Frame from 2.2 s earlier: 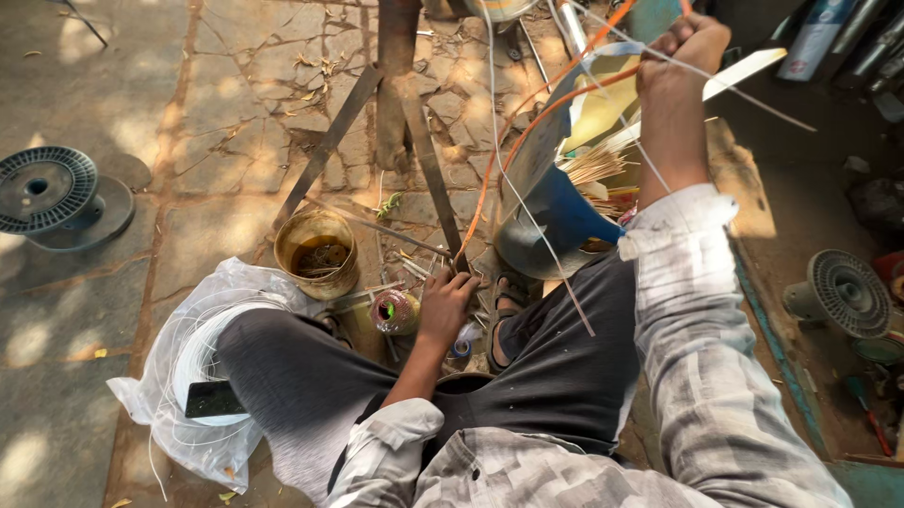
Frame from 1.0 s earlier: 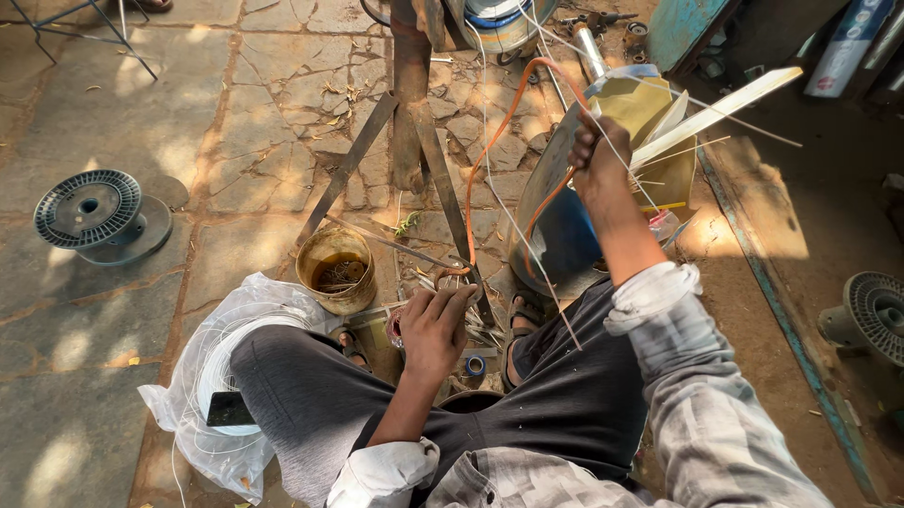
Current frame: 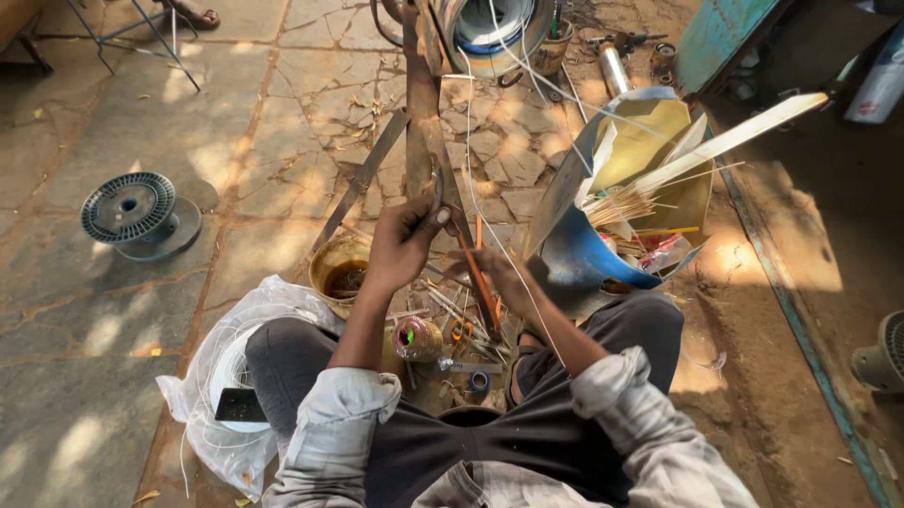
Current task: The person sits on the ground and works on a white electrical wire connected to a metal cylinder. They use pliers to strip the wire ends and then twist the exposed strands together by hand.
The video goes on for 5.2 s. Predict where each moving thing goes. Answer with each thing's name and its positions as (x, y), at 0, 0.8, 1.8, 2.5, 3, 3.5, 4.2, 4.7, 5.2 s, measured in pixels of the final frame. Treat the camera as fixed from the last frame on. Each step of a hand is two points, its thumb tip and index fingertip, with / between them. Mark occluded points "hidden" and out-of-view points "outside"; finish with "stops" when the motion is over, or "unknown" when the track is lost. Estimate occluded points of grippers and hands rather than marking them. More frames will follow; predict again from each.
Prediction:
orange electrical cable: (483, 289) (488, 342) (451, 342) (397, 360) (571, 348) (512, 225) (470, 372) (447, 383) (477, 398)
left hand: (451, 213)/(459, 212) (448, 254)/(462, 261) (507, 286)/(506, 305) (144, 329)/(107, 289) (448, 222)/(459, 241) (523, 128)/(558, 160) (459, 264)/(457, 232) (439, 262)/(456, 261) (474, 303)/(486, 304)
right hand: (481, 258)/(460, 247) (488, 265)/(473, 253) (511, 247)/(512, 241) (498, 293)/(484, 308) (594, 209)/(583, 205) (510, 290)/(506, 269) (467, 287)/(460, 300) (467, 290)/(476, 247) (462, 258)/(458, 258)

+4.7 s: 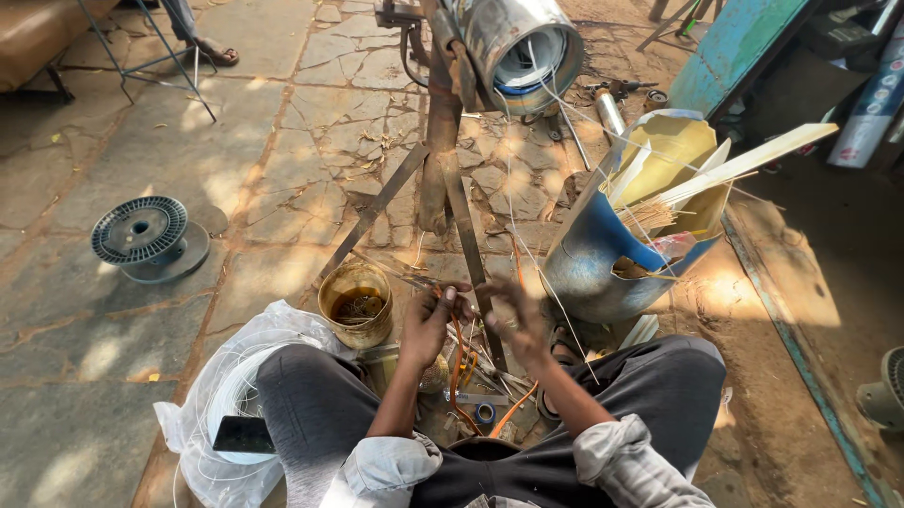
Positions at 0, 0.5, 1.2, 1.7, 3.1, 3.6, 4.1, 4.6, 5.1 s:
orange electrical cable: (460, 412) (493, 427) (488, 367) (490, 387) (458, 406) (461, 402) (463, 399) (466, 396) (447, 396)
red and black pliers: hidden hidden hidden hidden hidden (584, 495) (563, 480) (530, 444) (488, 399)
left hand: (454, 289)/(470, 289) (490, 330)/(501, 332) (443, 299)/(440, 286) (456, 300)/(471, 300) (414, 287)/(410, 292) unknown
right hand: (482, 317)/(491, 275) (479, 285)/(474, 285) (473, 298)/(468, 282) (474, 284)/(467, 276) (435, 342)/(437, 337) (634, 488)/(640, 495) (546, 495)/(554, 496) (558, 406)/(556, 393) (405, 374)/(394, 358)

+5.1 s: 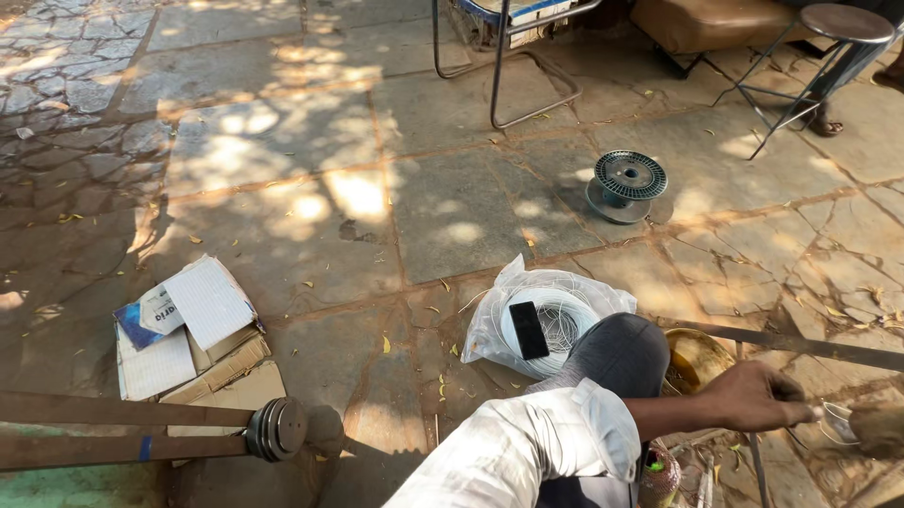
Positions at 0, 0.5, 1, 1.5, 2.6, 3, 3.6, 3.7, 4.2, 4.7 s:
orange electrical cable: outside outside outside (683, 504) outside (677, 478) outside outside (699, 500) (680, 462)
red and black pliers: outside outside outside (738, 423) (710, 419) (727, 426) (685, 418) (683, 458) (779, 461) (715, 410)
left hand: (839, 421)/(824, 418) (794, 407)/(777, 424) (796, 424)/(763, 437) (790, 318)/(762, 328) (735, 277)/(729, 283) (760, 265)/(757, 285) (705, 232)/(700, 253) (693, 220)/(695, 238) (807, 315)/(808, 339) (760, 266)/(756, 283)
right hand: (669, 479)/(675, 458) outside outside (724, 472)/(711, 455) (703, 472)/(698, 457) (715, 471)/(707, 457) (686, 463)/(681, 452) (688, 487)/(679, 482) (762, 507)/(749, 491) (706, 454)/(710, 438)

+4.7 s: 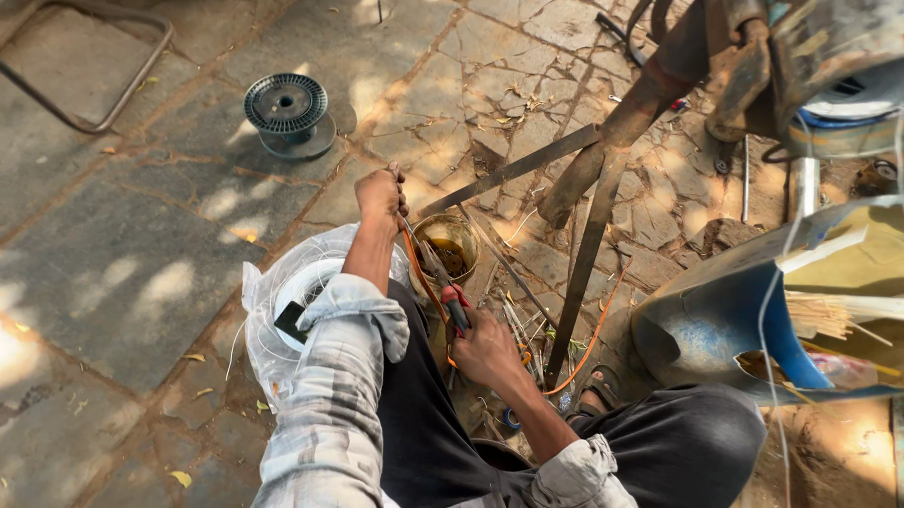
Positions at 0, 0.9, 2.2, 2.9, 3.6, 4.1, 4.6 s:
orange electrical cable: (452, 360) (457, 369) (520, 403) (526, 399) (502, 402) (507, 399) (518, 396)
red and black pliers: (449, 294) (464, 316) (618, 283) (627, 290) (598, 316) (595, 321) (607, 297)
left hand: (396, 152)/(403, 171) (399, 143)/(405, 164) (554, 319)/(554, 314) (566, 320)/(561, 314) (541, 269)/(543, 297) (549, 279)/(540, 300) (536, 312)/(545, 295)
right hand: (462, 338)/(460, 317) (479, 361)/(473, 346) (571, 297)/(583, 305) (579, 303)/(592, 313) (552, 326)/(560, 323) (552, 331)/(560, 326) (578, 329)/(580, 295)

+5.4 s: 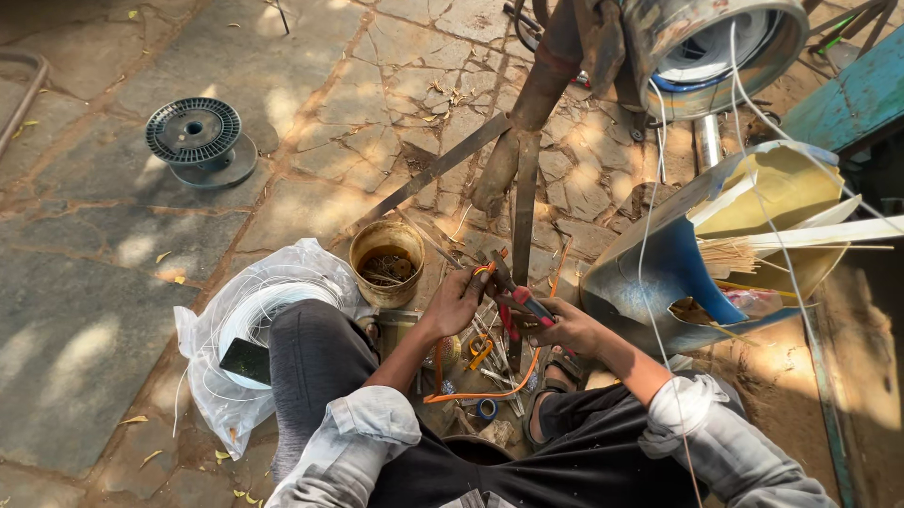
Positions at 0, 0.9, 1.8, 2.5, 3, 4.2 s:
red and black pliers: (518, 295) (521, 304) (509, 317) (510, 321) (509, 313) (512, 285)
left hand: (485, 272)/(492, 287) (472, 272)/(469, 292) (487, 294)/(483, 302) (487, 303)/(475, 314) (468, 305)/(466, 312) (494, 316)/(497, 302)
right hand: (533, 342)/(510, 306) (524, 335)/(521, 308) (513, 350)/(508, 330) (515, 363)/(505, 348) (528, 344)/(518, 321) (493, 319)/(504, 318)

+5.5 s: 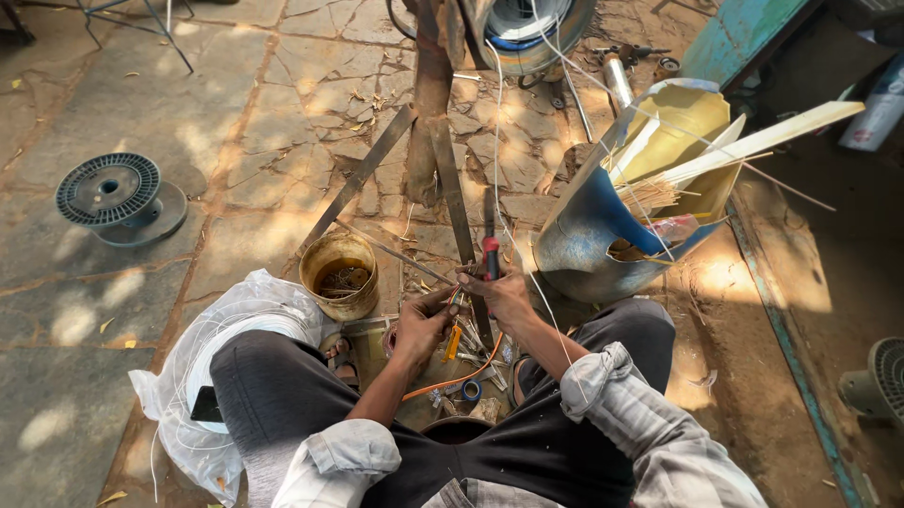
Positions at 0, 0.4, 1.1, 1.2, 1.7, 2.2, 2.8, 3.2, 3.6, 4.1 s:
orange electrical cable: (452, 382) (453, 381) (438, 377) (432, 373) (431, 376) (427, 379) (429, 371) (432, 377) stops
red and black pliers: (490, 246) (490, 242) (486, 259) (470, 278) (446, 306) (449, 304) (475, 281) (441, 301) (431, 307) (439, 306)
left hand: (457, 306)/(460, 291) (457, 314)/(463, 311) (429, 278)/(429, 270) (418, 275)/(414, 266) (414, 286)/(410, 286) (417, 284)/(423, 290) (428, 284)/(410, 302) (422, 274)/(430, 284) (420, 296)/(420, 286) (416, 289)/(414, 289)
right hand: (461, 279)/(470, 272) (467, 274)/(476, 271) (473, 298)/(462, 276) (472, 314)/(456, 294) (463, 350)/(432, 323) (471, 340)/(453, 336) (476, 316)/(462, 289) (430, 321)/(429, 326) (417, 332)/(415, 333) (420, 332)/(425, 343)

